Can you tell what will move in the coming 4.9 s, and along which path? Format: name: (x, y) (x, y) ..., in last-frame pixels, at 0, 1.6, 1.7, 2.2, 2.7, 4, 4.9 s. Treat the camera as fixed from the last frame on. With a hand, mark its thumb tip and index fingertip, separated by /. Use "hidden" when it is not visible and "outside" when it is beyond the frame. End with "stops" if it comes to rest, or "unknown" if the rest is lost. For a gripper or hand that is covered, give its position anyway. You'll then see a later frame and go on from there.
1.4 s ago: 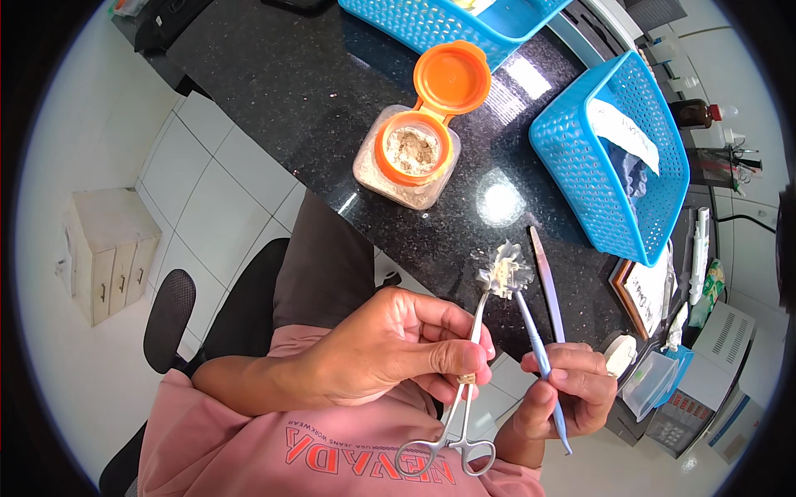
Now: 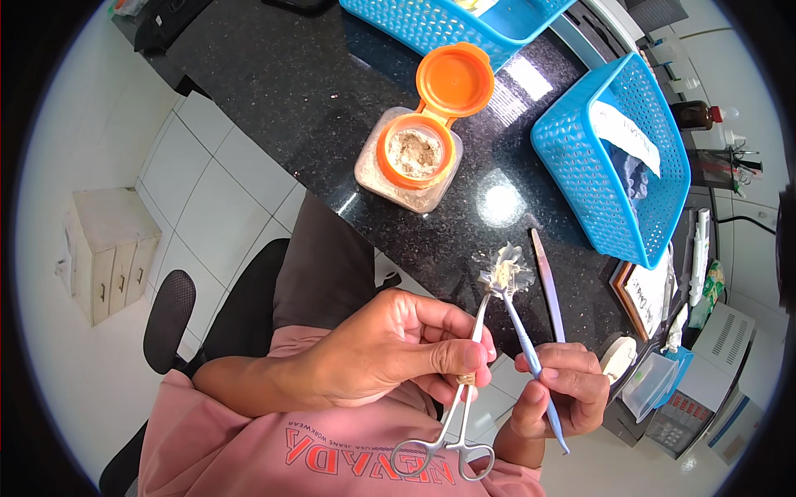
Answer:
left hand: (483, 347)/(488, 351) (480, 347)/(481, 351) (478, 344)/(481, 351) (478, 339)/(481, 349) (477, 339)/(483, 348) (463, 335)/(472, 354) (465, 333)/(475, 354)
right hand: (521, 375)/(549, 370) (534, 361)/(554, 359) (529, 360)/(549, 358) (527, 377)/(552, 371) (524, 373)/(548, 369) (530, 358)/(553, 353) (528, 371)/(554, 369)

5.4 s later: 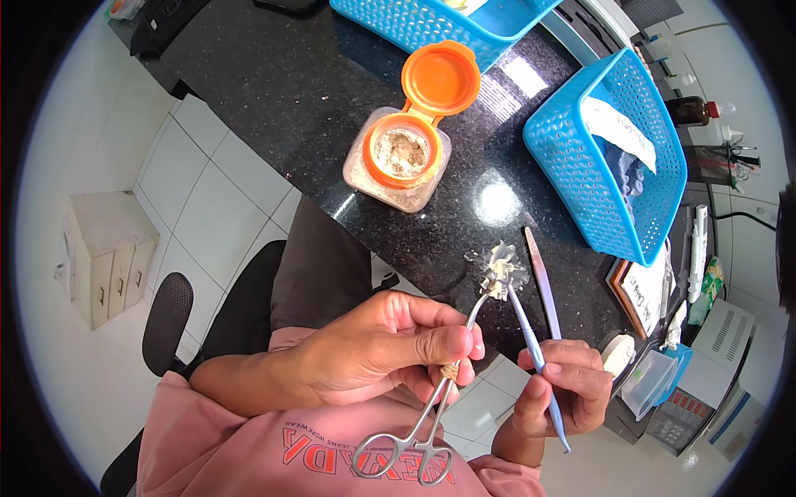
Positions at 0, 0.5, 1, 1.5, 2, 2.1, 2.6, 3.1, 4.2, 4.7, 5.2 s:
metal locking forceps: (450, 370) (449, 369) (448, 368) (413, 333) (417, 324) (419, 321) (420, 319) (412, 314) (410, 309) stops
small dental crown: (496, 290) (496, 289) (494, 291) (469, 298) (472, 301) (470, 292) (472, 291) (469, 293) (477, 287) stops
left hand: (460, 334)/(470, 353) (458, 334)/(468, 354) (459, 338)/(470, 354) (435, 323)/(439, 309) (433, 319)/(436, 302) (432, 319)/(433, 302) (436, 316)/(436, 301) (424, 312)/(430, 296) (431, 312)/(432, 292) (435, 313)/(435, 295) (424, 311)/(431, 296)
right hand: (523, 371)/(550, 367) (526, 371)/(551, 366) (528, 371)/(553, 367) (526, 353)/(547, 352) (531, 365)/(556, 362) (530, 382)/(558, 377) (511, 379)/(541, 376) (537, 353)/(554, 352) (514, 375)/(542, 372) (520, 376)/(545, 373) (532, 352)/(551, 351)

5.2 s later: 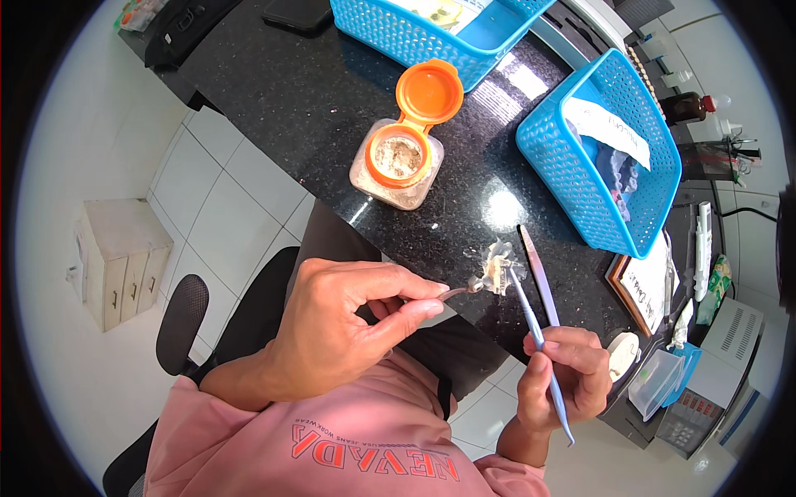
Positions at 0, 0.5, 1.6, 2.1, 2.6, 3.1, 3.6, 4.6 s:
metal locking forceps: (414, 303) (414, 303) (417, 305) (416, 305) (416, 320) (414, 321) (415, 320) (420, 320)
light blue applicator tool: (541, 349) (537, 344) (531, 360) (529, 364) (540, 361) (524, 355) (525, 352) (540, 346)
right hand: (533, 348)/(551, 345) (530, 347)/(549, 343) (514, 370)/(543, 366) (512, 373)/(541, 370) (516, 369)/(547, 367) (501, 363)/(533, 361) (501, 361)/(535, 359) (531, 344)/(549, 343)

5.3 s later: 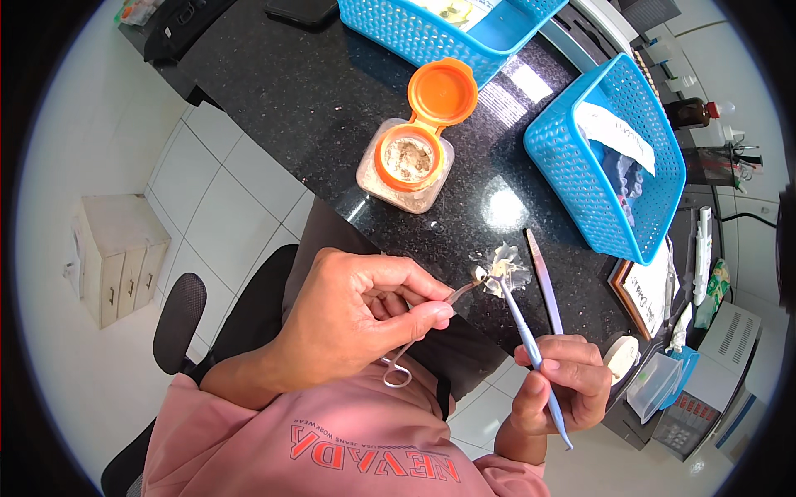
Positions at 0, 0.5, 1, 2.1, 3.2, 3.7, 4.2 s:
metal locking forceps: (424, 323) (424, 323) (424, 323) (421, 323) (418, 307) (413, 304) (414, 301)
right hand: (521, 367)/(550, 361) (518, 364)/(545, 359) (516, 365)/(545, 362) (511, 363)/(542, 363) (511, 374)/(539, 370) (524, 365)/(552, 364) (528, 350)/(547, 347)

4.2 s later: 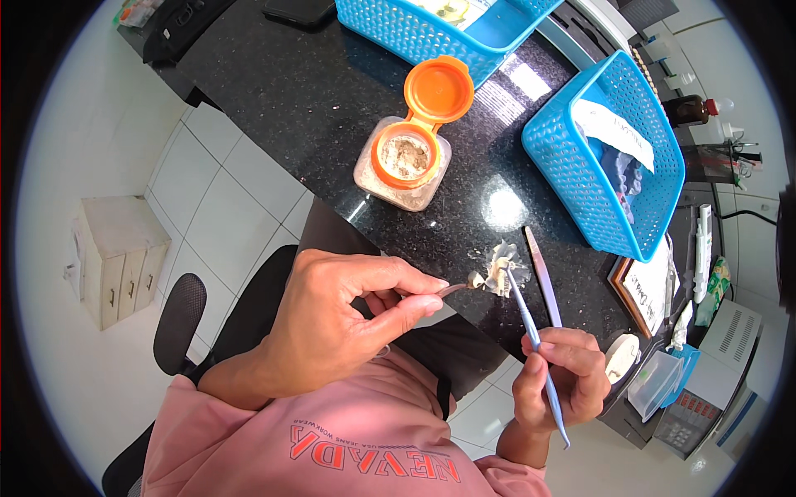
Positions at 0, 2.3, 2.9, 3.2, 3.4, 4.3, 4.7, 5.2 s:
metal locking forceps: (413, 299) (413, 302) (414, 303) (417, 331) (426, 331) (417, 312) stops
light blue applicator tool: (539, 350) hidden (535, 356) (548, 353) (542, 348) (533, 365) (530, 366) (544, 351)
small dental crown: (475, 280) (477, 280) (475, 280) (438, 293) (455, 299) (476, 286) (477, 286) (477, 293)
left hand: (425, 302)/(433, 289) (433, 303)/(434, 286) (427, 304)/(433, 286) (430, 322)/(434, 306) (434, 326)/(441, 307) (434, 311)/(438, 283) stops

